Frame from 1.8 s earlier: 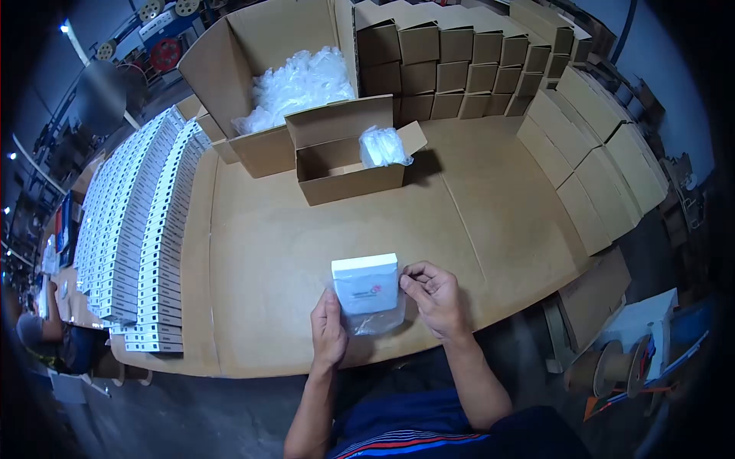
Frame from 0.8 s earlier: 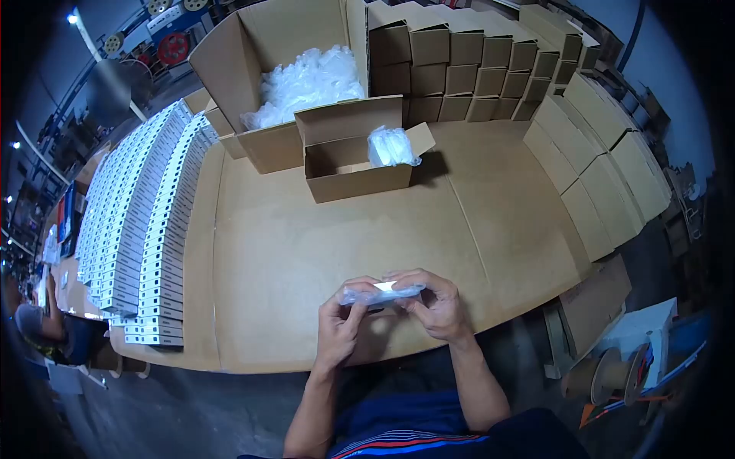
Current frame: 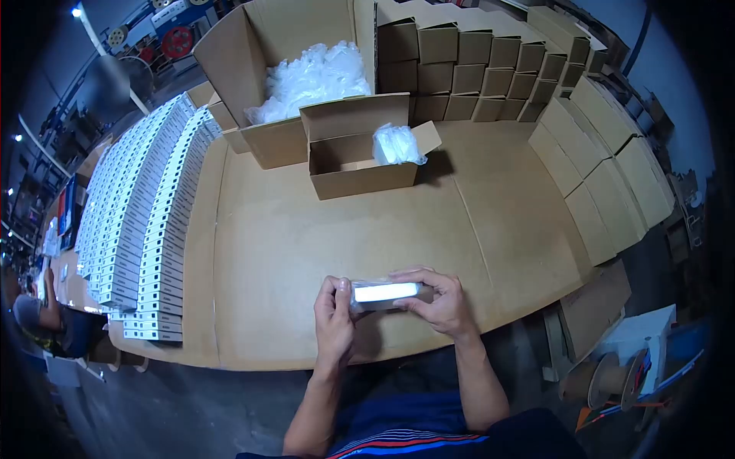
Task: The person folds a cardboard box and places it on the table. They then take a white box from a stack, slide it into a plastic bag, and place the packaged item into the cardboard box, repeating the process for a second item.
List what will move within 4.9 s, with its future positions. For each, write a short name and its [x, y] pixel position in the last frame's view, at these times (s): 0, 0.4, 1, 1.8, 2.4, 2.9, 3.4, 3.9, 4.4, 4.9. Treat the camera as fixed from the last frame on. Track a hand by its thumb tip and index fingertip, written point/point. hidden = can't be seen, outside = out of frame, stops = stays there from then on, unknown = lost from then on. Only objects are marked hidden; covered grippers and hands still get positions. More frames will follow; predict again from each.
small white box: [386, 295] [387, 295] [376, 277] [382, 137] [384, 159] [373, 152] stops
clear plastic bag: [382, 295] [384, 296] [372, 278] [380, 133] [382, 156] [371, 149] stops
small white box: hidden hidden hidden hidden hidden hidden hidden [213, 121] [165, 137] [296, 53]
left hand: [340, 278]/[351, 288] [382, 304]/[375, 271] [369, 285]/[367, 273] [364, 191]/[355, 167] [352, 214]/[357, 179] [238, 183]/[236, 175] [211, 133]/[208, 120] [214, 134]/[213, 124] [176, 160]/[163, 155] [266, 87]/[268, 81]
right hand: [396, 304]/[395, 281] [397, 308]/[395, 283] [400, 289]/[394, 274] [379, 143]/[384, 133] [377, 157]/[381, 157] [336, 149]/[343, 128] [210, 137]/[200, 110] [219, 132]/[211, 110] [179, 148]/[175, 111] [294, 64]/[281, 62]

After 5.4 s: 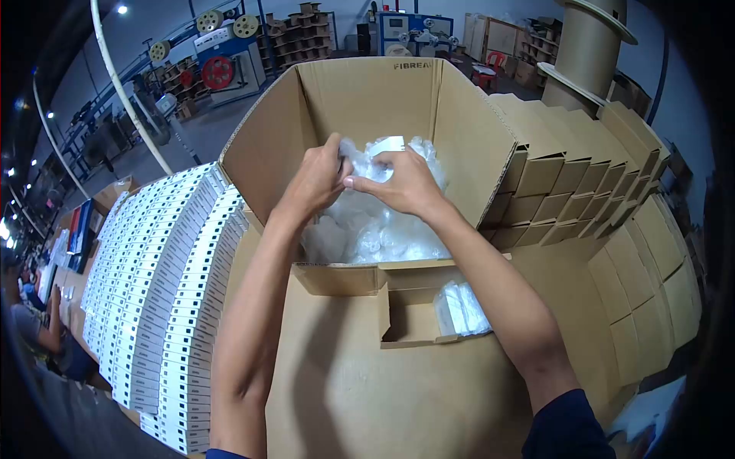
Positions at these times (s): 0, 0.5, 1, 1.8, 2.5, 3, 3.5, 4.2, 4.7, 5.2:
small white box: [387, 154] [407, 153] [420, 186] [481, 440] outside outside [486, 454] outside outside outside
clear plastic bag: [358, 164] [361, 157] [367, 167] outside outside outside outside outside outside outside
left hand: [346, 159]/[337, 152] [339, 131]/[330, 139] [316, 148]/[328, 159] outside outside outside outside outside outside outside
right hand: [363, 180]/[376, 162] [392, 152]/[391, 159] [378, 178]/[380, 194] [471, 458]/[465, 452] outside outside outside outside/[549, 450] outside outside

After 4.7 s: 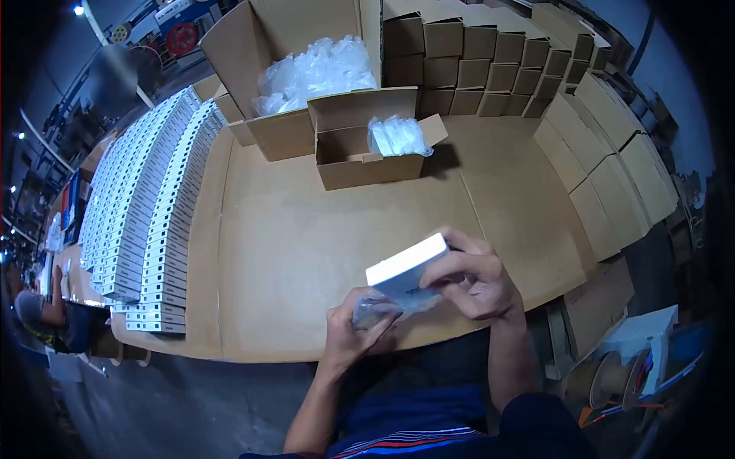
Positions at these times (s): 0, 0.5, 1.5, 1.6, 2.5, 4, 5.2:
small white box: [409, 269] [390, 271] [372, 269] [370, 269] [381, 285] [387, 291] [365, 116]
clear plastic bag: [394, 305] [389, 313] [381, 310] [377, 308] [379, 284] [383, 292] [362, 111]
left hand: [397, 313]/[382, 295] [397, 319]/[385, 292] [346, 293]/[361, 283] [342, 291]/[357, 280] [343, 286]/[346, 257] [381, 305]/[376, 277] [350, 207]/[340, 172]
right hand: [437, 285]/[424, 279] [415, 279]/[397, 273] [414, 278]/[401, 233] [411, 278]/[405, 251] [394, 295]/[398, 259] [404, 302]/[402, 281] [377, 136]/[386, 129]

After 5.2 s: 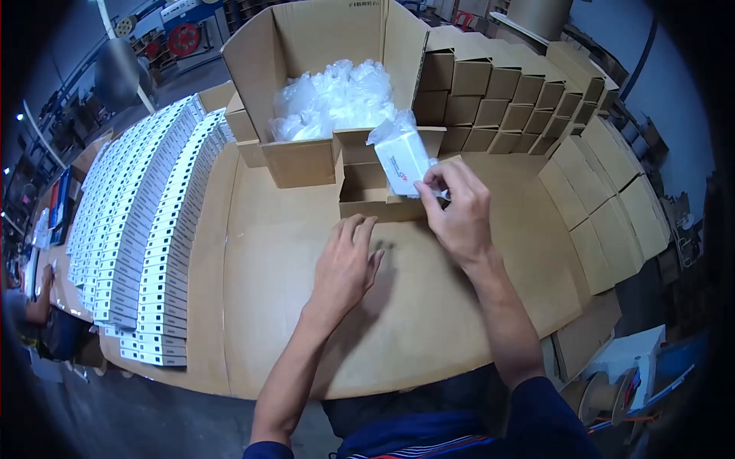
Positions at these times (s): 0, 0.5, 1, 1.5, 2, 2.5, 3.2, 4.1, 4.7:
small white box: [404, 162] [393, 173] [390, 181] stops
clear plastic bag: [401, 155] [390, 169] [387, 179] stops
small white box: hidden hidden hidden hidden [227, 123] [183, 141] [365, 79] [357, 63] [374, 61]
left hand: [378, 253]/[372, 217] [363, 240]/[360, 202] [361, 250]/[359, 206] [214, 156]/[215, 146] [230, 133]/[228, 120] [185, 156]/[177, 147] [319, 116]/[310, 112] [310, 62]/[313, 72] [294, 74]/[291, 88]
right hand: [420, 187]/[431, 182] [398, 186]/[401, 177] [395, 190]/[403, 194] [222, 157]/[215, 129] [232, 136]/[231, 112] [217, 142]/[213, 106] [358, 97]/[350, 91] [348, 74]/[350, 76] [357, 66]/[364, 76]

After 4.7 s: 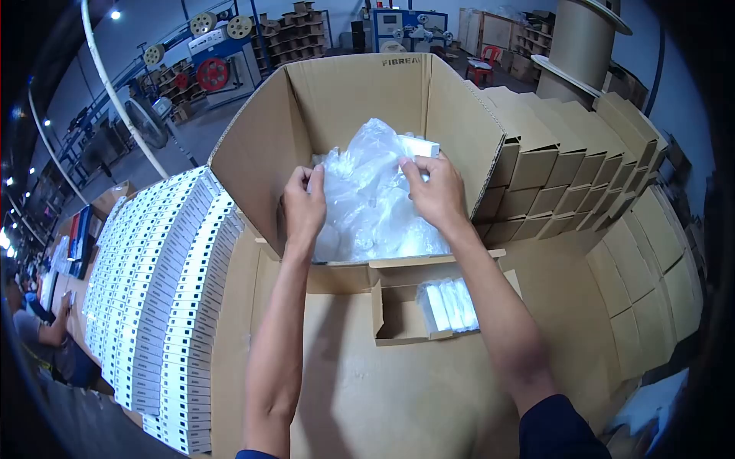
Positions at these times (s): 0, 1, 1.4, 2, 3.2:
small white box: [419, 155] [468, 449] outside outside [490, 456]
clear plastic bag: [365, 170] outside outside outside outside
left hand: [318, 167]/[315, 181] outside/[361, 442] outside outside outside/[403, 443]
right hand: [399, 164]/[406, 173] outside/[449, 457] outside outside outside

